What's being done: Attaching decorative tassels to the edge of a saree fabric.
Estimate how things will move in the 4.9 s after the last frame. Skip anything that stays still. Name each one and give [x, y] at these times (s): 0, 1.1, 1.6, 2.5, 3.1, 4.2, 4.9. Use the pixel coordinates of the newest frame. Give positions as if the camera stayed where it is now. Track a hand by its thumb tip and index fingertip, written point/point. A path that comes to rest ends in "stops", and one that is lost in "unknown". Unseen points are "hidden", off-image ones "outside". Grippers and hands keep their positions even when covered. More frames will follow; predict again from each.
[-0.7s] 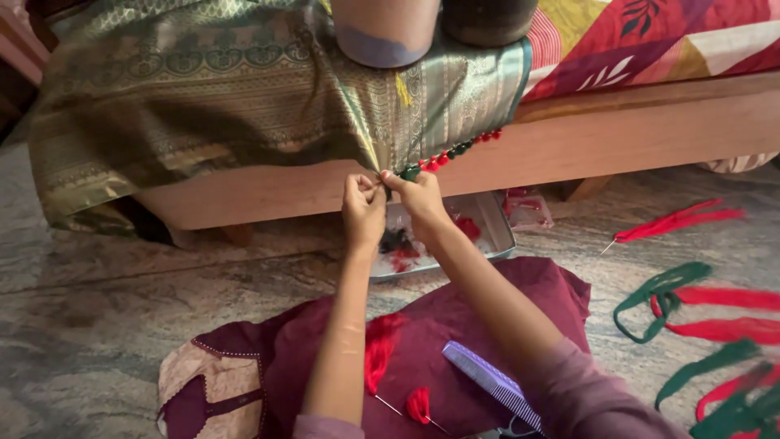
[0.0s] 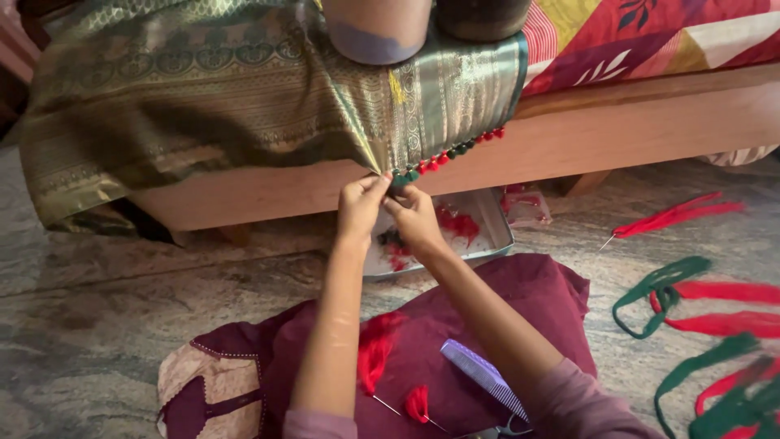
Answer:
purple plastic comb: [490, 380] [490, 380] [459, 306] [460, 183] [473, 213] [476, 373] [476, 373]
black thread tassel: [386, 202] [388, 210] [394, 218] [395, 223] [387, 230] [383, 232] [394, 222]
right hand: [386, 194]/[386, 193] [438, 313]/[438, 298] [474, 314]/[464, 310] [438, 198]/[415, 178] [435, 190]/[426, 193] [389, 172]/[383, 180] [388, 186]/[381, 196]

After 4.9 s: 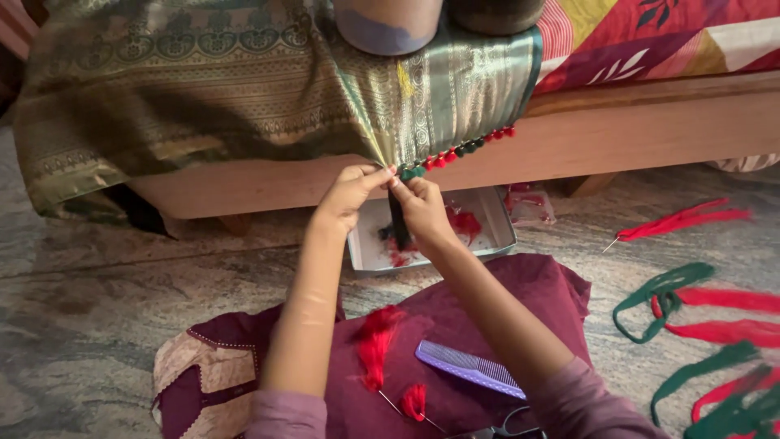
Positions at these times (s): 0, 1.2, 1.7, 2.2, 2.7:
right hand: [392, 179]/[384, 189] [398, 181]/[388, 190] [396, 189]/[385, 196] [448, 167]/[437, 158] [430, 96]/[427, 93]

